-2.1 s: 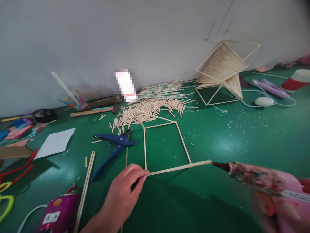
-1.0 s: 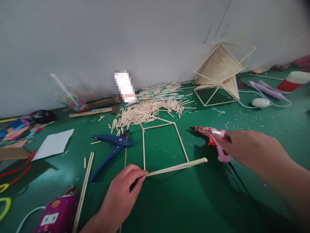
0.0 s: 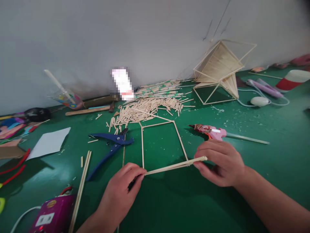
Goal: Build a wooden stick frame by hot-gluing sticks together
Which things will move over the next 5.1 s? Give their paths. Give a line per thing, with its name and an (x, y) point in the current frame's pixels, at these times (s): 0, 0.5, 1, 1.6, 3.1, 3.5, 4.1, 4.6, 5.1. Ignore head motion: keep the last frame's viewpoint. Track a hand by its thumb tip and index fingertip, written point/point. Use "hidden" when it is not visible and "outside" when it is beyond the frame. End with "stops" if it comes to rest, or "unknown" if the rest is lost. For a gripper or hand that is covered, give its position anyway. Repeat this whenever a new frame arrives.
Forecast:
square wooden stick frame: (162, 146) (162, 146) (162, 146) (162, 148) (154, 146) (153, 146) (162, 144) (163, 153) (163, 153)
left hand: (143, 175)/(148, 175) (143, 176)/(148, 175) (144, 178)/(147, 170) (131, 171)/(143, 164) (142, 177)/(155, 171) (143, 167)/(151, 166) (163, 163)/(169, 166) (222, 127)/(228, 134) (169, 151)/(166, 151)
right hand: (197, 161)/(195, 162) (195, 162)/(194, 163) (192, 166)/(192, 166) (222, 204)/(226, 188) (173, 182)/(169, 164) (172, 183)/(169, 165) (201, 173)/(201, 160) (211, 146)/(221, 151) (220, 145)/(222, 149)

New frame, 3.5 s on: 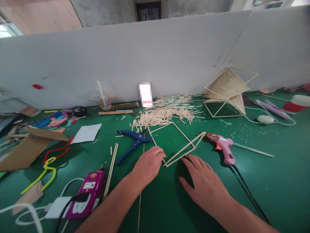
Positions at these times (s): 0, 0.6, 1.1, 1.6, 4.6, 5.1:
pink hot glue gun: (223, 144) (223, 144) (223, 144) (225, 143) (229, 188) (225, 190)
square wooden stick frame: (170, 142) (178, 141) (183, 141) (183, 141) (178, 135) (178, 135)
left hand: (161, 158)/(167, 159) (178, 157)/(182, 160) (225, 125)/(230, 131) (187, 142)/(185, 142) (189, 150)/(189, 152) (190, 151)/(190, 152)
right hand: (184, 175)/(182, 160) (210, 168)/(210, 159) (219, 149)/(228, 156) (227, 149)/(229, 154) (215, 183)/(208, 172) (211, 188)/(205, 182)

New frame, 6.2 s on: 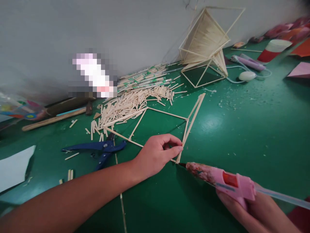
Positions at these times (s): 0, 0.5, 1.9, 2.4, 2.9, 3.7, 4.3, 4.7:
pink hot glue gun: (229, 182) (228, 182) (231, 183) (253, 162) (246, 131) (251, 129) stops
right hand: (218, 196)/(200, 173) (216, 194)/(199, 170) (217, 196)/(200, 172) (238, 173)/(235, 185) (243, 129)/(257, 135) (194, 108)/(189, 110) stops

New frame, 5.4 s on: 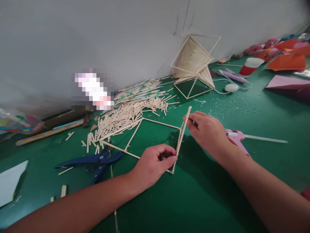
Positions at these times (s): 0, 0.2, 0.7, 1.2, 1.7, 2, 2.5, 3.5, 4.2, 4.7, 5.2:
right hand: (187, 119)/(184, 122) (187, 119)/(184, 122) (187, 119)/(184, 122) (187, 119)/(184, 121) (191, 114)/(189, 114) (190, 115)/(186, 115) stops

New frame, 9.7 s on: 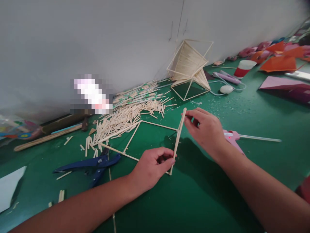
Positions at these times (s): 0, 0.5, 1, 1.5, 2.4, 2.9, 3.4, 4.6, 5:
square wooden stick frame: (151, 143) (154, 144) (158, 154) (145, 169) (146, 164) stops
left hand: (175, 160)/(177, 161) (165, 143)/(165, 139) (156, 171)/(151, 147) (131, 227)/(129, 206) (135, 211)/(137, 207) stops
right hand: (186, 118)/(182, 116) (186, 118)/(182, 118) (189, 130)/(187, 128) (184, 163)/(183, 162) (189, 180)/(185, 179) (189, 179)/(184, 178) (189, 178)/(184, 179) (210, 170)/(197, 166) (213, 114)/(203, 121)

